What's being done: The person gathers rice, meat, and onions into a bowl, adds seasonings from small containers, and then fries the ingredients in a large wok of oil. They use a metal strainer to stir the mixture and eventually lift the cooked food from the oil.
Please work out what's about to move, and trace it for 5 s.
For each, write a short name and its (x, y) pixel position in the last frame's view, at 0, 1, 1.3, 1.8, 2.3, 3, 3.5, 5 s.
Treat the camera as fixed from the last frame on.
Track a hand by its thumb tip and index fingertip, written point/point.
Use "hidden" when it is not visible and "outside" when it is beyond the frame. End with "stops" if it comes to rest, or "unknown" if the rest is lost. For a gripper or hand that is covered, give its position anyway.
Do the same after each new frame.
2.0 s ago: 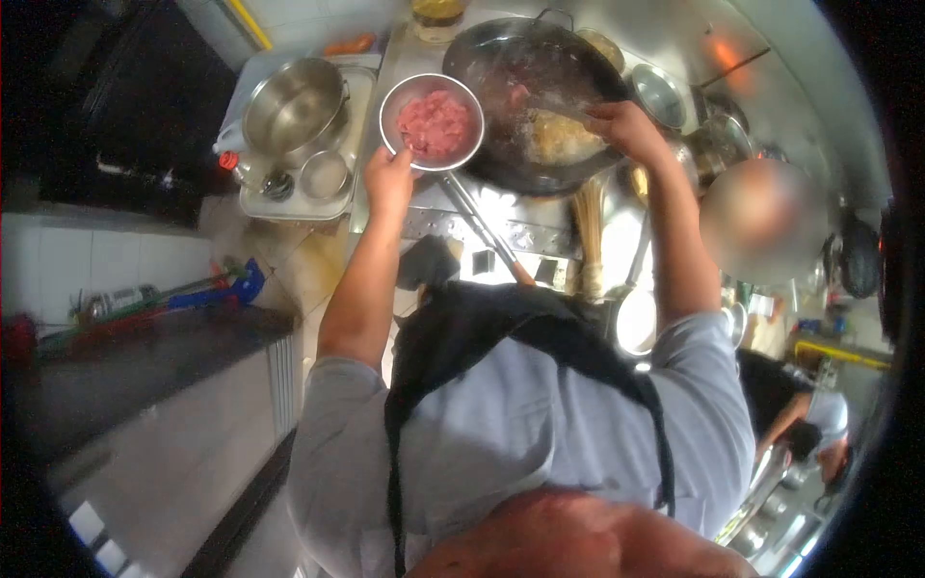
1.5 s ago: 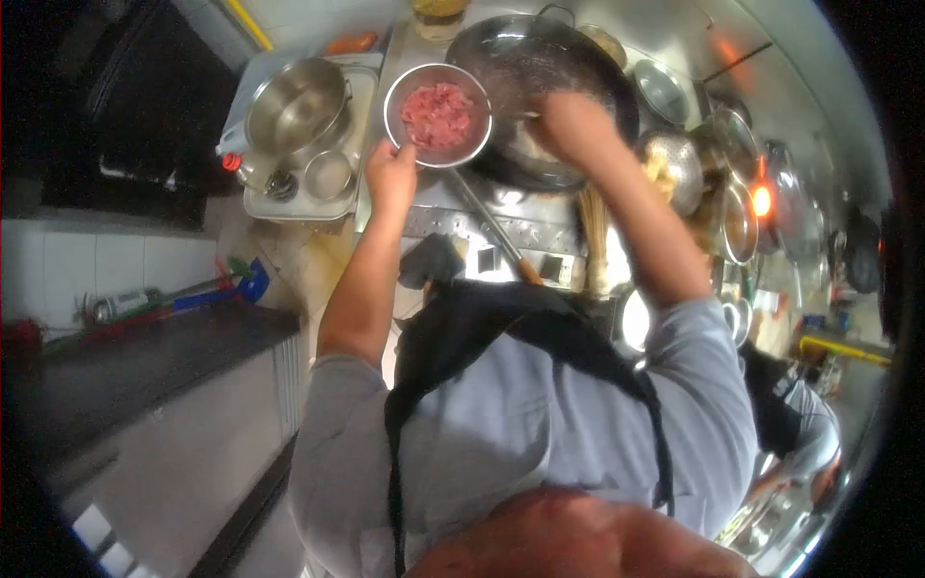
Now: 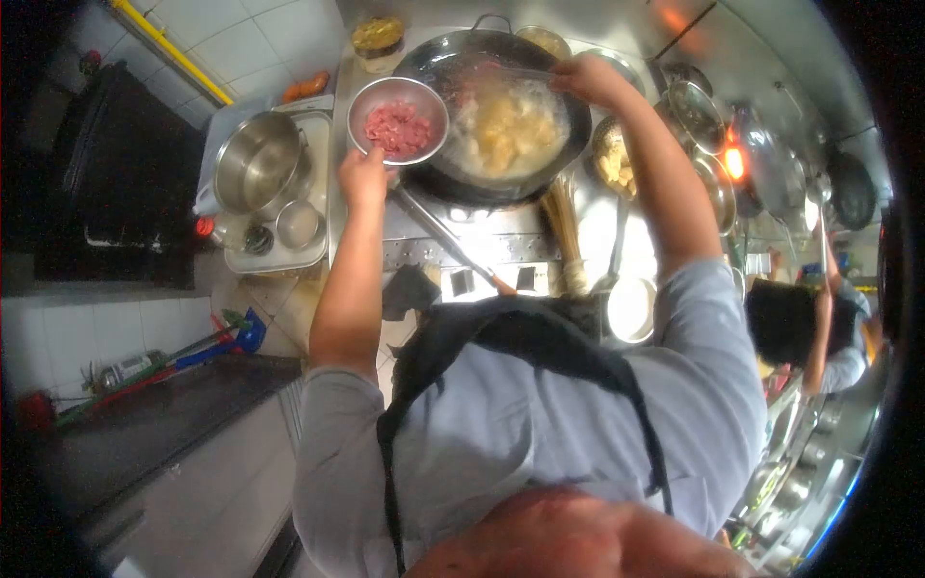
steel mixing bowl: (397, 121) (372, 120) (364, 119) (361, 104) (350, 126) (377, 125) (360, 126) (404, 108)
metal tongs: (523, 74) (462, 95) (478, 79) (451, 77) (478, 48) (423, 104) (481, 129) (451, 126)
raw meat slices: (397, 130) (381, 129) (373, 129) (377, 113) (363, 134) (389, 127) (371, 133) (400, 109)
left hand: (378, 144)/(380, 146) (361, 146)/(363, 154) (357, 146)/(360, 150) (357, 127)/(357, 132) (348, 146)/(350, 151) (366, 152)/(365, 159) (357, 148)/(358, 156) (379, 120)/(371, 128)
right hand: (552, 81)/(552, 72) (502, 93)/(507, 89) (499, 84)/(504, 83) (483, 74)/(486, 69) (502, 49)/(505, 44) (457, 99)/(464, 94) (515, 115)/(520, 115) (497, 123)/(498, 123)

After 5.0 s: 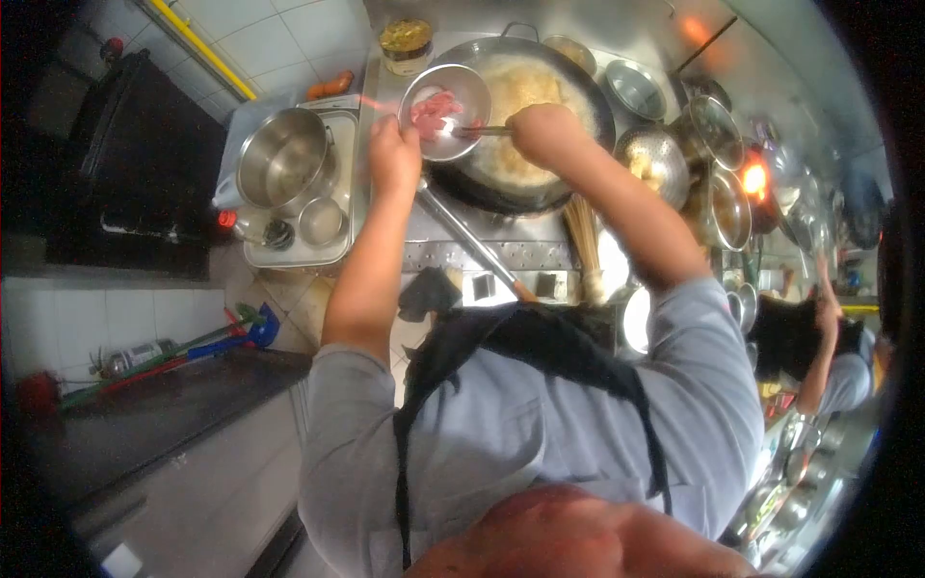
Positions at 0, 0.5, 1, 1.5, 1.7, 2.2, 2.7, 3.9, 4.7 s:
steel mixing bowl: (444, 111) (450, 106) (474, 102) (473, 86) (431, 69) (276, 318) (405, 269) (616, 556) (616, 556)
metal tongs: (483, 131) (506, 109) (507, 131) (491, 123) (507, 124) (326, 229) hidden hidden hidden
raw meat slices: (434, 113) (441, 110) (487, 140) hidden hidden hidden hidden hidden hidden
left hand: (413, 122)/(403, 130) (422, 112)/(409, 115) (454, 97)/(445, 99) (442, 89)/(438, 84) (401, 84)/(396, 82) (264, 355)/(265, 349) (379, 322)/(377, 313) (570, 492)/(591, 468) (600, 511)/(621, 509)
right hand: (528, 131)/(529, 132) (545, 118)/(543, 116) (548, 140)/(547, 142) (528, 135)/(529, 138) (543, 133)/(544, 136) (346, 226)/(354, 222) (453, 324)/(462, 310) (601, 461)/(590, 446) (588, 502)/(582, 482)

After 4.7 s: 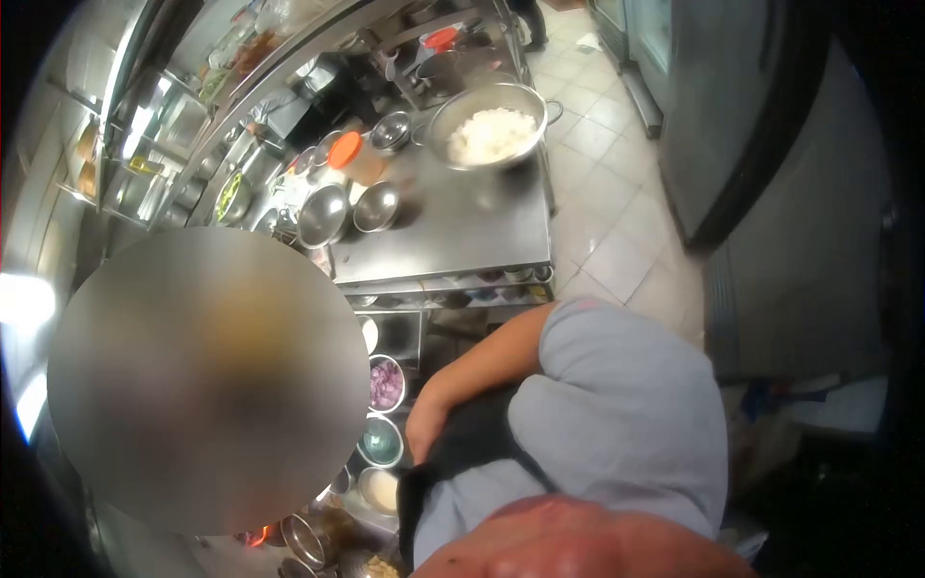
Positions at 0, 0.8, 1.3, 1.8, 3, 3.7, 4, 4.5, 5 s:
perforated steel skimmer: (368, 575) (368, 575) (368, 575) outside (404, 531) (294, 249) (314, 217) (294, 421) outside
fried yellow food pieces: (378, 573) (378, 573) (378, 573) (377, 577) (404, 536) (283, 264) (310, 227) (294, 288) (294, 288)
left hand: (403, 469)/(380, 452) (419, 552)/(416, 542) (563, 477)/(575, 475) (618, 468)/(624, 457) (401, 559)/(390, 560) (323, 427)/(308, 422) (368, 394)/(357, 385) (418, 507)/(406, 488) (497, 575)/(478, 570)
right hand: (418, 464)/(430, 460) (397, 499)/(404, 505) (423, 531)/(438, 537) (371, 575)/outside (431, 491)/(426, 493) (359, 263)/(361, 256) (369, 216)/(357, 202) (352, 372)/(345, 374) (391, 557)/(393, 554)

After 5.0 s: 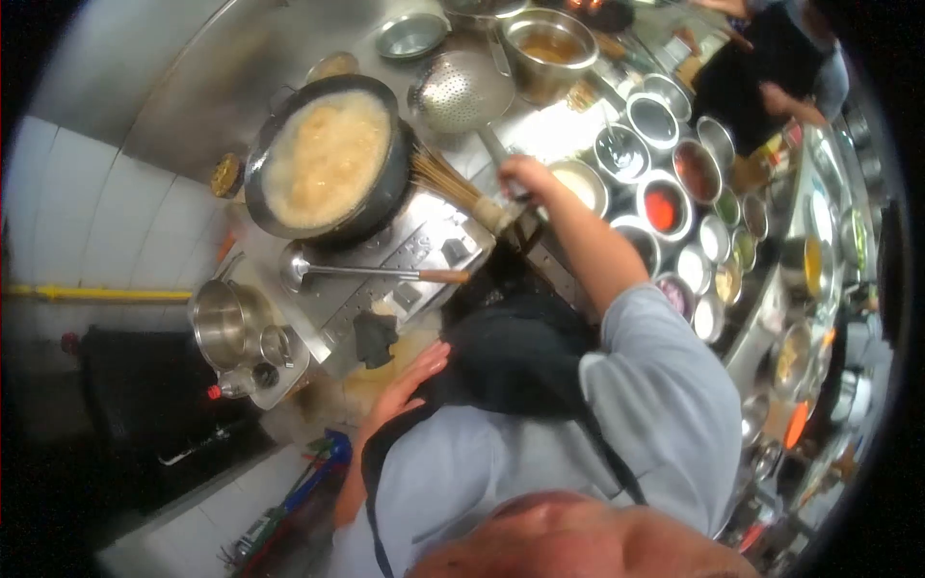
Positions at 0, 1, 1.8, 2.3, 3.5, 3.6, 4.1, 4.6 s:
perforated steel skimmer: (462, 87) (429, 82) stops
wire mesh strainer: hidden (327, 64) (303, 149) (293, 115) (322, 121) (324, 117) (307, 104) (305, 150)
left hand: (434, 397)/(448, 358) (437, 330)/(433, 298) (402, 371)/(396, 348) (406, 383)/(404, 368) (448, 421)/(446, 413) (447, 421)/(446, 413) (438, 413)/(441, 412) (437, 411)/(440, 411)
right hand: (501, 171)/(502, 172) (453, 74)/(437, 56) (421, 163)/(409, 154) (441, 125)/(423, 107) (449, 154)/(438, 137) (449, 153)/(438, 138) (446, 134)/(431, 118) (453, 134)/(433, 122)

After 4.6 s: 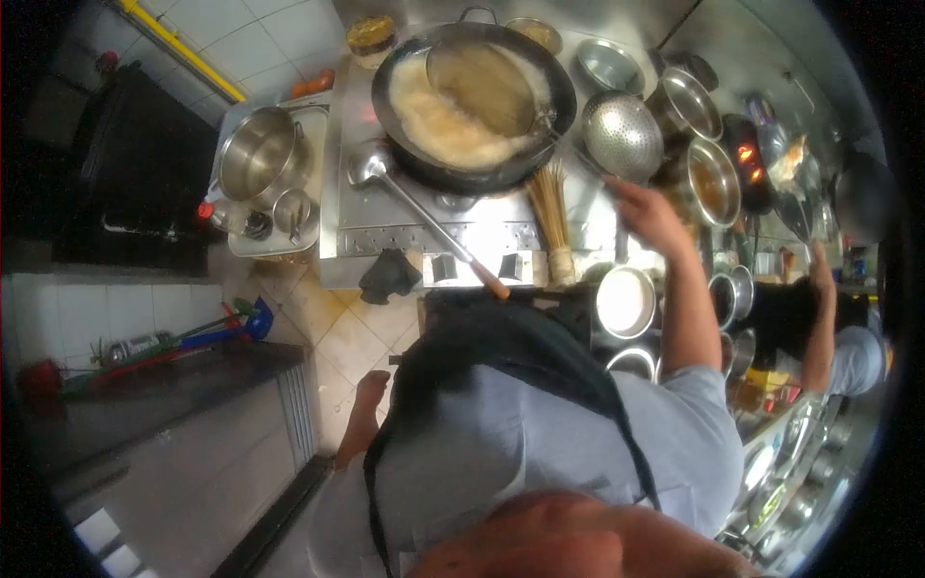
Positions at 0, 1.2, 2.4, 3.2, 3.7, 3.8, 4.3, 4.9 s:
wire mesh strainer: (481, 87) (527, 76) (541, 65) outside (516, 24) (513, 35) (496, 88) (506, 64)
left hand: (386, 374)/(387, 376) (390, 376)/(391, 372) (391, 373)/(396, 373) (393, 389)/(396, 382) (402, 393)/(402, 388) (404, 401)/(404, 396) (391, 370)/(394, 369) (396, 383)/(399, 381)
right hand: (617, 202)/(608, 177) (621, 210)/(619, 187) (620, 206)/(618, 183) (623, 100)/(625, 70) outside (601, 28)/(598, 14) (589, 181)/(580, 174) (600, 188)/(599, 169)

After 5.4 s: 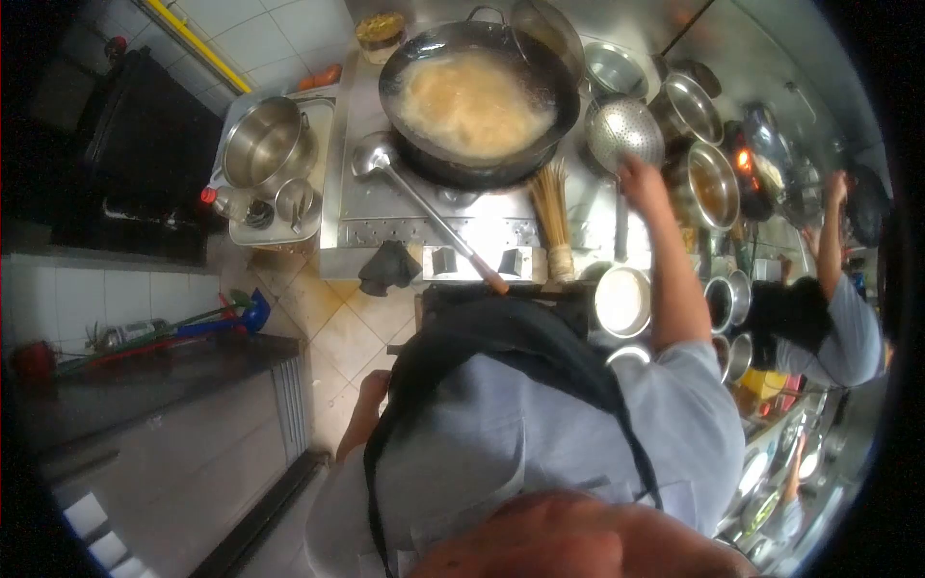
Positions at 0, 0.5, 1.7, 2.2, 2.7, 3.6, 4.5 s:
wire mesh strainer: (546, 43) (495, 98) (508, 56) (564, 81) (551, 36) (546, 68) (499, 73)
left hand: (390, 374)/(393, 371) (396, 374)/(393, 376) (394, 377)/(393, 375) (393, 338)/(392, 338) (390, 362)/(394, 358) (400, 367)/(400, 371) (399, 372)/(395, 374)
right hand: (623, 160)/(624, 144) (574, 174)/(567, 171) (613, 180)/(614, 162) (635, 214)/(618, 184) (628, 168)/(627, 148) (627, 200)/(625, 184) (580, 172)/(569, 164)

